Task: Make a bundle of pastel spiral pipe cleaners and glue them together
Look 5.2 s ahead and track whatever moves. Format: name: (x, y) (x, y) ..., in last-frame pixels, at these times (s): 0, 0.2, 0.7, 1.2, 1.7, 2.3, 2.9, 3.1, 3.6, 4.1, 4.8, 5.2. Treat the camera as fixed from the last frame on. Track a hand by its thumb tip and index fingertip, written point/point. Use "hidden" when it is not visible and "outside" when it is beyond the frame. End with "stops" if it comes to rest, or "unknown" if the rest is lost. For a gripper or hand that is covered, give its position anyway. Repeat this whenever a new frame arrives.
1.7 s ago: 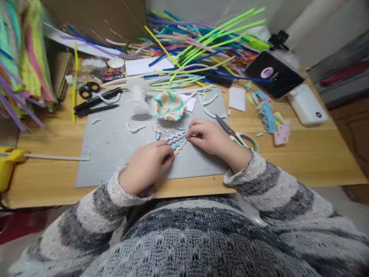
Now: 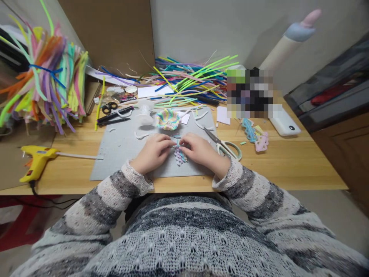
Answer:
left hand: (170, 149)/(177, 146) (173, 151)/(180, 150) (171, 150)/(176, 149) (177, 148)/(178, 148) (176, 147)/(178, 147) (176, 150)/(180, 150) (178, 151)/(181, 150) (179, 148)/(176, 145) stops

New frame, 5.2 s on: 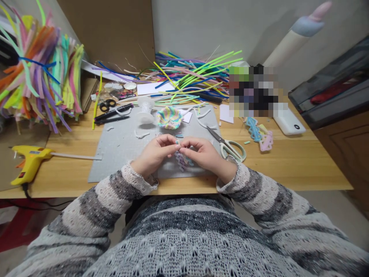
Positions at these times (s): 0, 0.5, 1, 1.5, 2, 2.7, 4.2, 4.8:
cream spiral pipe cleaner: (184, 161) (191, 164) (181, 161) (184, 161) (185, 160) (180, 163) (183, 163) (184, 163)
right hand: (179, 150)/(181, 153) (185, 153)/(182, 157) (178, 152)/(180, 152) (182, 150)/(185, 147) (181, 151)/(185, 148) (181, 154)/(183, 152) (180, 152)/(184, 154) (181, 154)/(186, 156)

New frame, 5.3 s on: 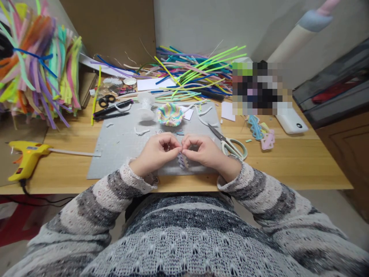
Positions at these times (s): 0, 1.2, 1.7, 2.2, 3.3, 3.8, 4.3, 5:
yellow hot glue gun: (31, 155) (31, 155) (31, 155) (31, 155) (31, 155) (17, 149) (9, 145) (140, 166)
cream spiral pipe cleaner: (185, 161) (183, 157) (183, 152) (187, 158) (182, 145) (182, 145) (182, 145) (183, 152)
left hand: (182, 150)/(178, 152) (180, 143)/(177, 145) (177, 138)/(175, 141) (180, 142)/(179, 146) (157, 140)/(160, 137) unknown
right hand: (181, 151)/(186, 155) (183, 149)/(183, 149) (194, 144)/(194, 146) (182, 154)/(181, 153) (185, 144)/(185, 149) (185, 144)/(186, 149) (185, 144)/(186, 148) (187, 150)/(185, 150)

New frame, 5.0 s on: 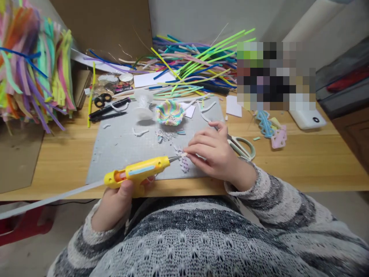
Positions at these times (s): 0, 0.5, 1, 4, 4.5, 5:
left hand: (129, 178)/(147, 176) (133, 174)/(144, 169) (140, 177)/(147, 174) unknown

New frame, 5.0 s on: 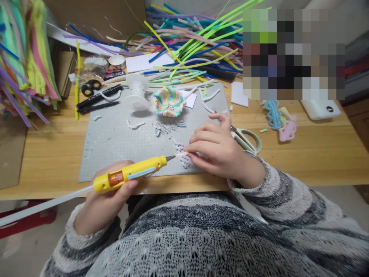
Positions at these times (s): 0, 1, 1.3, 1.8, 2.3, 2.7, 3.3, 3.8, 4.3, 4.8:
yellow hot glue gun: (130, 174) (73, 144) (79, 143) (80, 146) stops
cream spiral pipe cleaner: (181, 155) (185, 141) (192, 127) (178, 153) (180, 151) (173, 150) (178, 152) (182, 164) (186, 172) (189, 176)
blue spiral pipe cleaner: hidden (201, 144) (201, 144) (201, 144) (201, 144) (201, 144) (201, 144) (199, 141) (197, 158) (195, 165)
left hand: (137, 177)/(135, 182) (89, 152)/(78, 155) (93, 151)/(74, 143) (180, 157)/(174, 152) (184, 155)/(183, 153) (183, 154)/(180, 150) (177, 152)/(174, 153) (179, 163)/(177, 164) (182, 169)/(182, 169) (186, 174)/(185, 172)
right hand: (189, 151)/(187, 154) (192, 138)/(192, 143) (198, 127)/(198, 134) (183, 154)/(180, 153) (184, 160)/(186, 159) (187, 154)/(178, 153) (204, 128)/(203, 130) (194, 139)/(196, 139) (192, 157)/(193, 158) (187, 164)/(190, 166)

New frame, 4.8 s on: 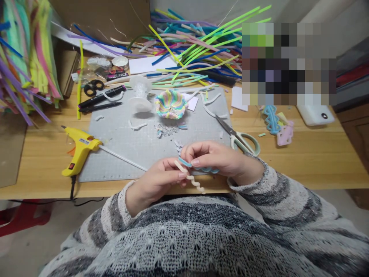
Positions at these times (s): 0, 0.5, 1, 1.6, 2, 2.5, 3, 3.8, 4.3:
cream spiral pipe cleaner: (191, 178) (183, 174) (180, 176) (180, 177) (180, 178) (180, 178) (179, 179) (186, 177) (186, 176)
blue spiral pipe cleaner: (199, 168) (195, 167) (193, 167) (192, 169) (192, 170) (190, 171) (190, 173) (193, 170) (195, 170)
left hand: (188, 176)/(187, 174) (183, 167)/(179, 170) (180, 167)/(176, 170) (181, 169)/(176, 171) (181, 169)/(178, 171) (181, 170)/(177, 172) (181, 170)/(176, 172) (185, 169)/(183, 170) (180, 163)/(177, 158)
right hand: (190, 166)/(192, 168) (187, 163)/(189, 162) (186, 163)/(189, 164) (185, 165)/(187, 165) (184, 166)/(186, 166) (184, 167)/(186, 168) (182, 169)/(184, 170) (186, 165)/(187, 165) (188, 166)/(188, 166)

